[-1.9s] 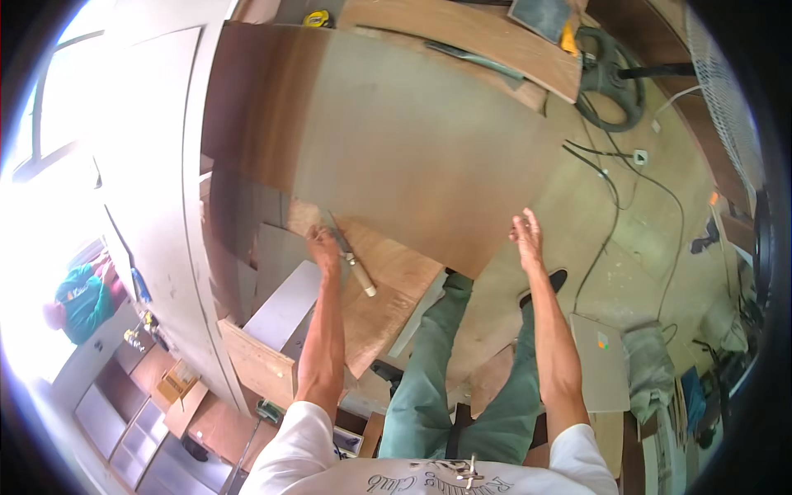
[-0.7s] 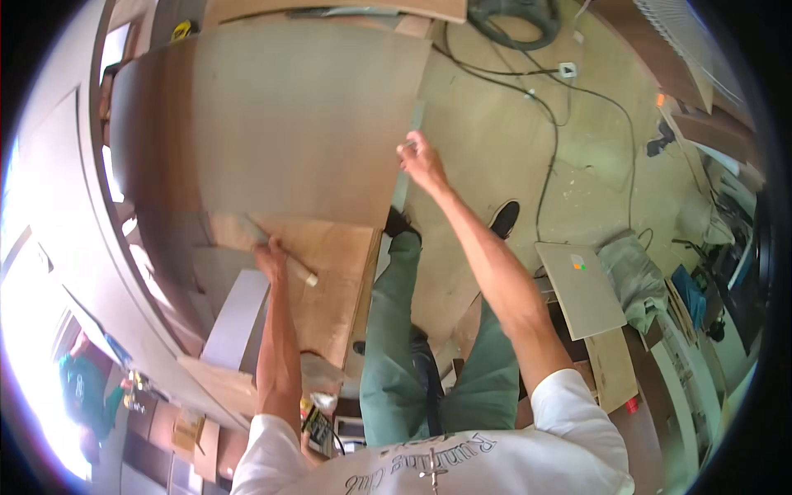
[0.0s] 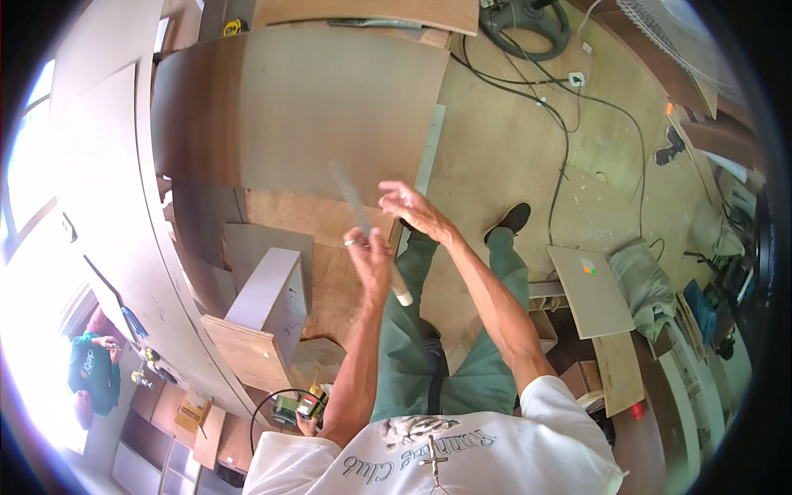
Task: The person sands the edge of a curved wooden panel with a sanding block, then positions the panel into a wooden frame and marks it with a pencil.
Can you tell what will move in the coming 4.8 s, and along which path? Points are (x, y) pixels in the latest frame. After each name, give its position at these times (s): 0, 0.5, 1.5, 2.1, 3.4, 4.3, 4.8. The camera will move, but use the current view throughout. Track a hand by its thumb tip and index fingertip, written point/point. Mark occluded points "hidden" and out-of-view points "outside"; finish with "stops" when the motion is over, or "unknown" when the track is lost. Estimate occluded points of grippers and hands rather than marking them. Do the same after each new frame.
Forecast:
metal file with wooden handle: (372, 235) (447, 143) (453, 122) (444, 124) (446, 121) (444, 111) (433, 111)
large brown wood-grain laminate sheet: (297, 111) (297, 111) (286, 115) (282, 113) (286, 113) (282, 114) (280, 113)
left hand: (374, 230)/(365, 229) (329, 199)/(323, 201) (308, 205)/(310, 211) (263, 199)/(270, 201) (237, 192)/(227, 191) (233, 188)/(226, 193) (230, 191)/(230, 192)
right hand: (387, 195)/(389, 188) (438, 107)/(438, 106) (429, 96)/(435, 105) (426, 99)/(431, 106) (425, 95)/(432, 103) (419, 92)/(430, 96) (415, 95)/(427, 94)

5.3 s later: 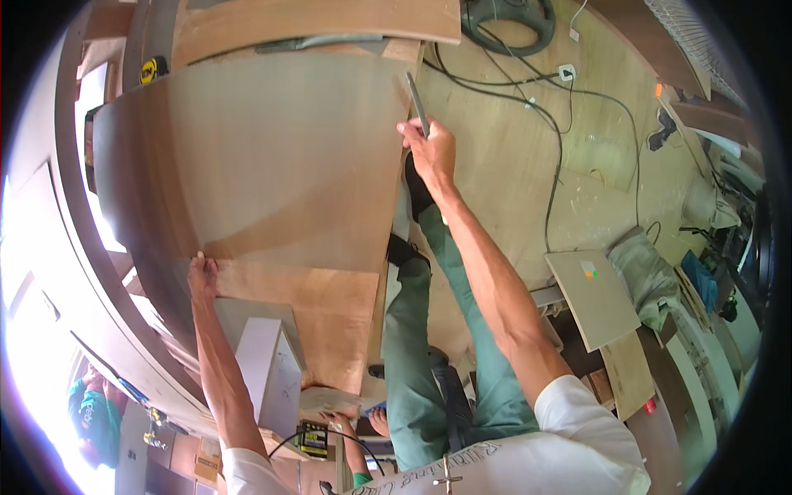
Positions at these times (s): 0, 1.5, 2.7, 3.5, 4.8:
large brown wood-grain laminate sheet: (245, 167) (228, 168) (224, 166) (229, 168) (226, 186)

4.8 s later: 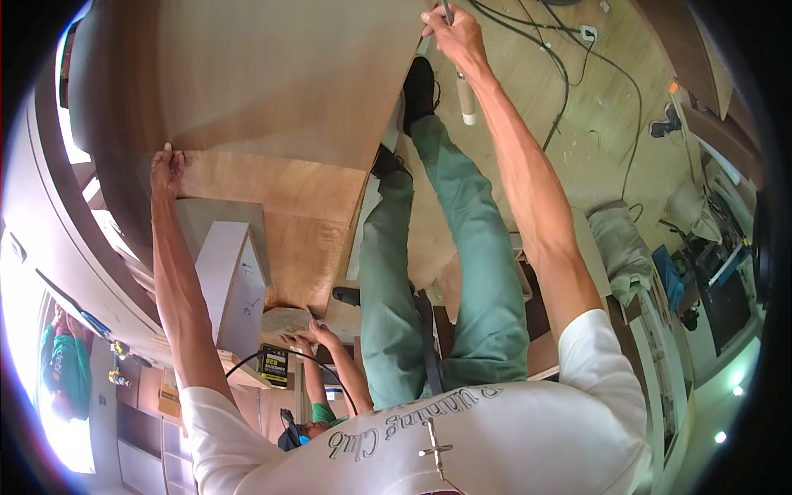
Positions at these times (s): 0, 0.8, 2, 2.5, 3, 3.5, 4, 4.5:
metal file with wooden handle: (455, 43) (468, 52) (461, 52) (458, 49) (488, 51) (472, 61) (429, 53) (435, 52)
large brown wood-grain laminate sheet: (229, 59) (245, 41) (219, 39) stops
left hand: (169, 142)/(169, 151) (172, 139)/(171, 150) (235, 70)/(212, 45) (266, 59)/(237, 10) (263, 65)/(237, 14) stops
right hand: (429, 17)/(432, 25) (432, 16)/(436, 23) (429, 20)/(437, 20) (426, 20)/(434, 25) (467, 4)/(470, 8) outside (434, 11)/outside (438, 5)/outside

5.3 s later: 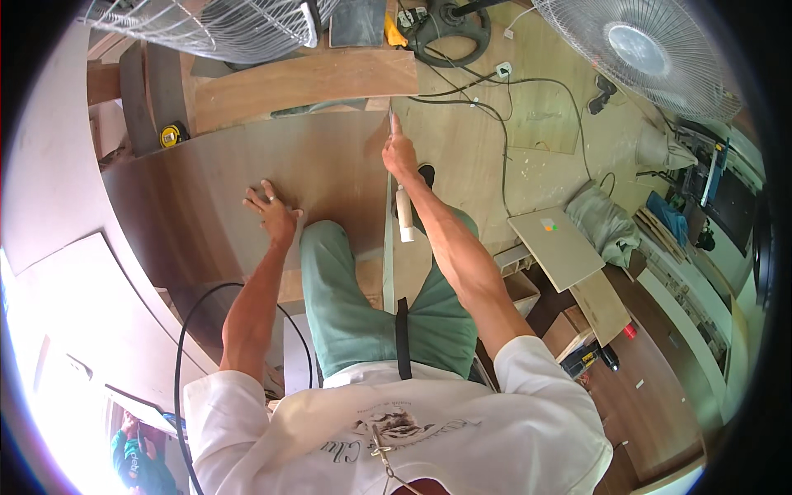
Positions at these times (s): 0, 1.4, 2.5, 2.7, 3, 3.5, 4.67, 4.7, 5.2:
metal file with wooden handle: (400, 172) (405, 179) (399, 181) (400, 186) (401, 184) (396, 192) (399, 180) (395, 180) (403, 251)
left hand: (299, 212)/(267, 180) (357, 158)/(359, 123) (357, 163)/(367, 121) (356, 162)/(366, 120) (355, 163)/(368, 122) stops
right hand: (390, 139)/(399, 115) (395, 142)/(403, 117) (390, 150)/(400, 124) (389, 150)/(399, 123) (390, 152)/(400, 124) (386, 152)/(398, 125) (391, 143)/(400, 124) (388, 144)/(396, 124) (401, 213)/(398, 206)

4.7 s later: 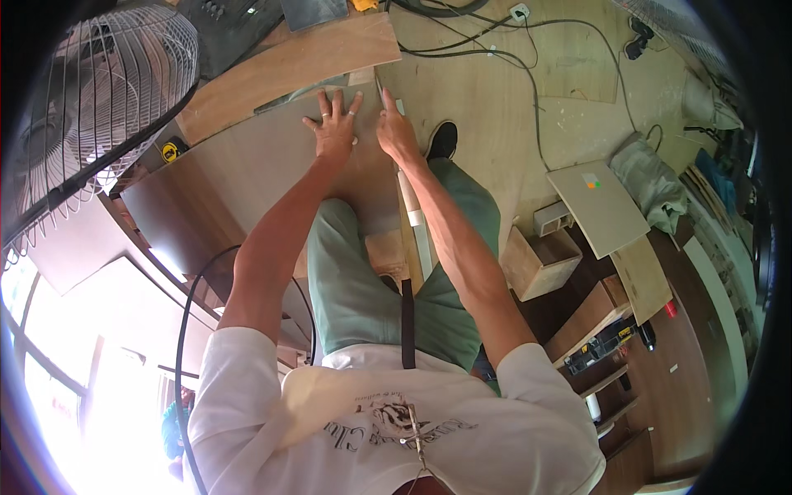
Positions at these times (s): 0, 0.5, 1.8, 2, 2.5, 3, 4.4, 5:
metal file with wooden handle: (397, 152) (421, 220) (404, 170) (403, 168) (404, 174) (400, 177) (401, 189) (401, 192)
right hand: (385, 115)/(392, 91) (416, 181)/(415, 172) (387, 135)/(398, 105) (388, 135)/(397, 104) (389, 140)/(398, 111) (389, 146)/(398, 117) (392, 163)/(401, 137) (392, 166)/(400, 140)

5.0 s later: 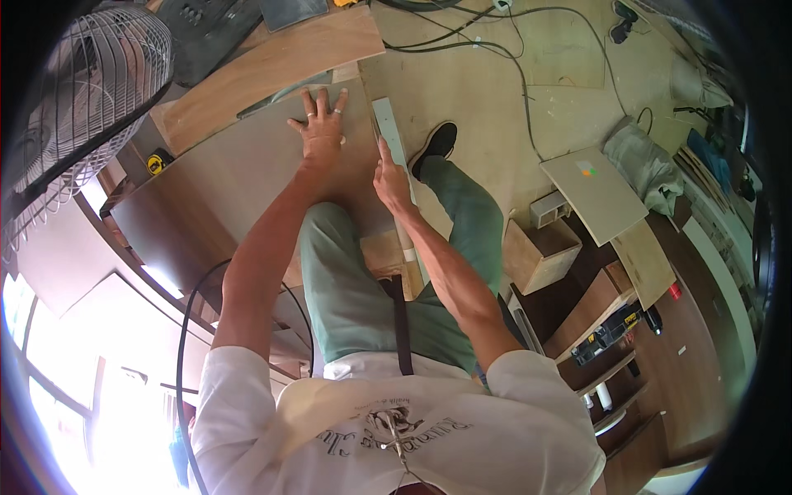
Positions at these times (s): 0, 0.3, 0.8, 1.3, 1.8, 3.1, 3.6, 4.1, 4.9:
metal file with wooden handle: (391, 192) (398, 195) (380, 157) (386, 164) (384, 169) (380, 157) (394, 160) (397, 201) (398, 208)
left hand: (339, 137)/(347, 91) (341, 133)/(349, 90) (344, 136)/(352, 95) (353, 146)/(355, 95) (351, 147)/(355, 96) (352, 147)/(356, 95) (353, 148)/(360, 99) (362, 158)/(361, 106) (363, 157)/(365, 104)
right hand: (381, 166)/(387, 138) (383, 169)/(390, 141) (370, 127)/(379, 107) (373, 128)/(382, 105) (373, 137)/(382, 111) (369, 119)/(378, 95) (377, 129)/(382, 109) (383, 169)/(392, 142) (382, 179)/(390, 151)

